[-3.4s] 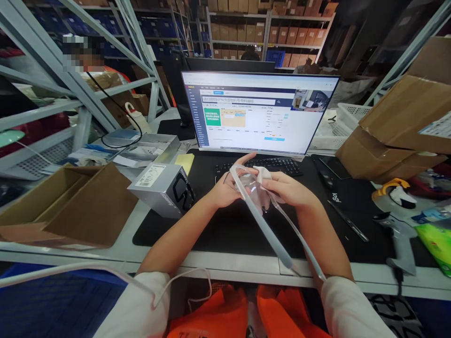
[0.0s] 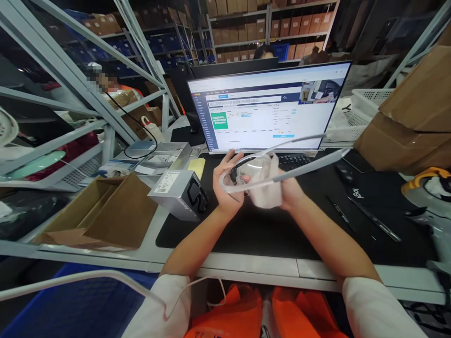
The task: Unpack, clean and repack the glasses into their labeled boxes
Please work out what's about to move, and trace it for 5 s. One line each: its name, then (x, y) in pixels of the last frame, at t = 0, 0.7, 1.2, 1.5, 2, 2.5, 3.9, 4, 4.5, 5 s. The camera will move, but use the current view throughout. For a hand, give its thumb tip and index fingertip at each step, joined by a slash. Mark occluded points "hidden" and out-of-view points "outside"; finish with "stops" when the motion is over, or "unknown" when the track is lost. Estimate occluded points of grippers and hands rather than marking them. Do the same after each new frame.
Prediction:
clear-framed glasses: (254, 174) (254, 189) (255, 190) (262, 187) (242, 186) (263, 193) (230, 170) (233, 176) (230, 155) (253, 173)
light grey cleaning cloth: (264, 182) (257, 177) (260, 179) (279, 171) (275, 175) (271, 179) (308, 182) (308, 182) (301, 188) (267, 175)
left hand: (250, 179)/(237, 167) (261, 191)/(245, 185) (257, 190)/(238, 181) (266, 203)/(248, 188) (245, 186)/(231, 174) (268, 201)/(252, 186) (215, 169)/(224, 156) (214, 168)/(229, 157) (228, 161)/(213, 153) (243, 175)/(248, 164)
right hand: (264, 163)/(256, 175) (253, 175)/(249, 183) (250, 177)/(247, 180) (271, 160)/(274, 170) unknown

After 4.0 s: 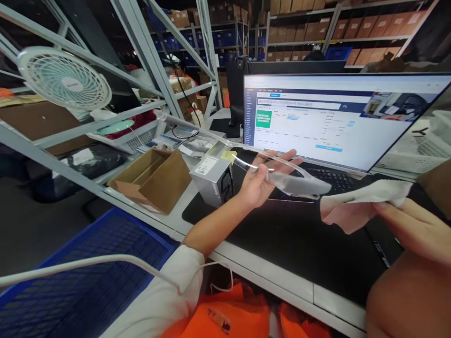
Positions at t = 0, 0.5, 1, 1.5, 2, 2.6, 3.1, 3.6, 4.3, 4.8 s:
clear-framed glasses: (278, 177) (278, 154) (294, 179) (303, 188) (313, 197) (319, 202) (309, 210) (309, 205) (306, 190) (263, 145)
light grey cleaning cloth: (356, 206) (350, 209) (309, 184) (325, 193) (353, 194) (357, 202) (326, 206) (325, 198) (322, 196) (334, 205)
left hand: (264, 163)/(276, 157) (274, 160)/(260, 149) (282, 177)/(292, 168) (285, 180)/(303, 177) (309, 212)/(311, 170) (315, 219)/(317, 184) (316, 227)/(321, 202) (317, 214)/(319, 193) (314, 217)/(324, 200) (251, 147)/(250, 143)
right hand: (372, 201)/(355, 196) (355, 190)/(327, 193) (311, 178)/(303, 179) (316, 192)/(309, 202) (349, 197)/(346, 207) (376, 196)/(363, 234) (317, 214)/(313, 213) (317, 204)/(313, 202) (311, 204)/(308, 203) (349, 192)/(351, 195)

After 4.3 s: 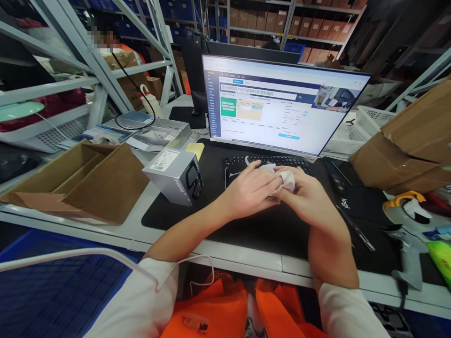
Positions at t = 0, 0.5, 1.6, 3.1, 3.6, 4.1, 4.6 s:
clear-framed glasses: (271, 177) (227, 134) (265, 156) (221, 118) (223, 119) (225, 125) (255, 153)
light grey cleaning cloth: (284, 180) (297, 188) stops
narrow translucent temple sleeve: hidden hidden hidden hidden hidden (268, 151) (267, 167)
left hand: (279, 200)/(286, 184) (215, 136)/(214, 132) (264, 166)/(258, 150) (223, 135)/(222, 123) (226, 136)/(224, 125) (224, 134)/(232, 131) (255, 157)/(263, 155)
right hand: (276, 189)/(274, 188) (305, 174)/(307, 177) (297, 160)/(298, 150) (237, 174)/(241, 173) (241, 187)/(240, 189) (270, 149)/(273, 148) (270, 166)/(270, 167)

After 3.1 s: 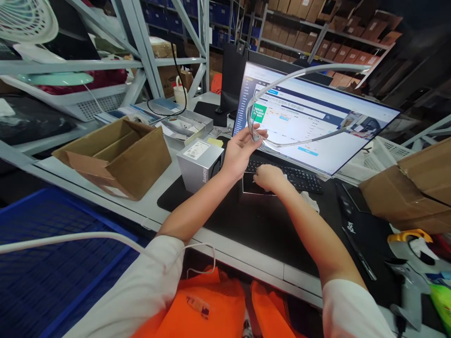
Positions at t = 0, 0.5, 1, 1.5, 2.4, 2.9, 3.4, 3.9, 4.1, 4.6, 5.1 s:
clear-framed glasses: (264, 122) (265, 124) (265, 129) (284, 159) (281, 150) (263, 134) (264, 139) (265, 145) (277, 163) (280, 174) (281, 174)
narrow translucent temple sleeve: hidden hidden (294, 161) (292, 175) (310, 167) (334, 179) (336, 174) (326, 173) stops
left hand: (264, 138)/(261, 126) (265, 139)/(262, 128) (265, 137)/(268, 135) (287, 163)/(291, 163) (278, 159)/(282, 153) (265, 144)/(261, 131) (265, 151)/(261, 133) (268, 153)/(267, 139) (272, 163)/(279, 144) (271, 165)/(285, 150) (272, 164)/(285, 149)
right hand: (254, 176)/(257, 176) (255, 189)/(253, 190) (297, 159)/(299, 158) (295, 174)/(295, 176) (343, 163)/(336, 167) (334, 172)/(332, 181) (346, 171)/(338, 174) (333, 173)/(331, 174) (329, 172)/(327, 176) (331, 174)/(328, 176) (335, 173)/(332, 175)

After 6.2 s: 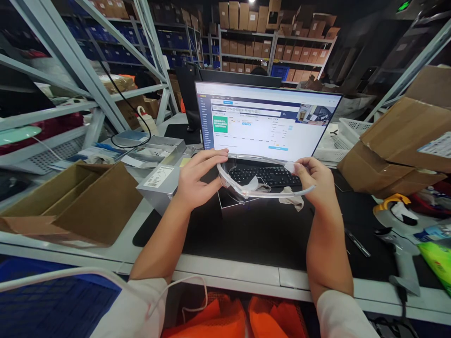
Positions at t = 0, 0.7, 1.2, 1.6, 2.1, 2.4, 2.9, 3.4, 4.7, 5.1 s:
clear-framed glasses: (236, 183) (235, 184) (240, 200) (240, 200) (242, 159) (245, 165) (235, 153) (243, 161) (231, 150) (247, 165)
narrow translucent temple sleeve: (290, 167) (288, 168) (284, 181) (299, 202) (282, 162) (255, 164) (241, 152) hidden hidden hidden
white translucent protective bag: (250, 185) (250, 185) (250, 185) (250, 185) (250, 185) (250, 185) (250, 185) (245, 183) (309, 152) (229, 183)
left hand: (229, 175)/(231, 160) (228, 175)/(231, 160) (238, 191)/(242, 176) (244, 199)/(247, 181) (243, 167)/(241, 159) (246, 173)/(242, 159) (237, 163)/(231, 153) (243, 172)/(244, 162) (231, 165)/(231, 156) (245, 176)/(245, 167)
right hand: (296, 165)/(294, 168) (294, 166)/(292, 169) (283, 178)/(286, 181) (267, 183)/(271, 186) (275, 167)/(271, 169) (290, 165)/(286, 153) (269, 172)/(264, 174) (262, 169)/(265, 177) (293, 177)/(301, 182) (271, 174)/(279, 181)

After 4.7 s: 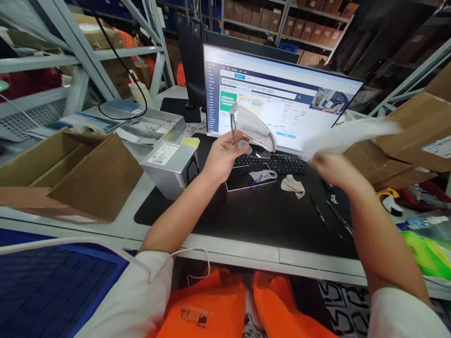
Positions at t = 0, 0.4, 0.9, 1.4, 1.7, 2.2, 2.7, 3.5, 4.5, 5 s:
clear-framed glasses: (250, 130) (266, 147) (249, 136) (262, 147) (262, 149) (269, 176) (279, 160) (267, 187) (291, 174) (285, 184)
white translucent protective bag: (345, 137) (281, 161) (275, 158) (292, 150) (282, 133) (299, 172) (305, 156) (284, 190) (304, 173) (295, 183)
grey soft glasses pouch: (263, 176) (263, 176) (263, 176) (263, 176) hidden hidden hidden hidden (260, 175) (253, 162)
left hand: (251, 146)/(247, 137) (265, 159)/(262, 150) (249, 145)/(243, 140) (259, 157)/(255, 142) (265, 162)/(260, 151) (266, 180)/(278, 160) (260, 163)/(262, 158) (267, 178)/(263, 176) (265, 176)/(262, 170) (250, 151)/(252, 151)
right hand: (302, 165)/(310, 170) (288, 160)/(293, 168) (277, 156)/(277, 170) (282, 152)/(278, 166) (267, 157)/(269, 168) (286, 165)/(285, 170) (286, 153)/(288, 163) (280, 170)/(290, 182) (289, 159)/(284, 158) (270, 165)/(264, 171)

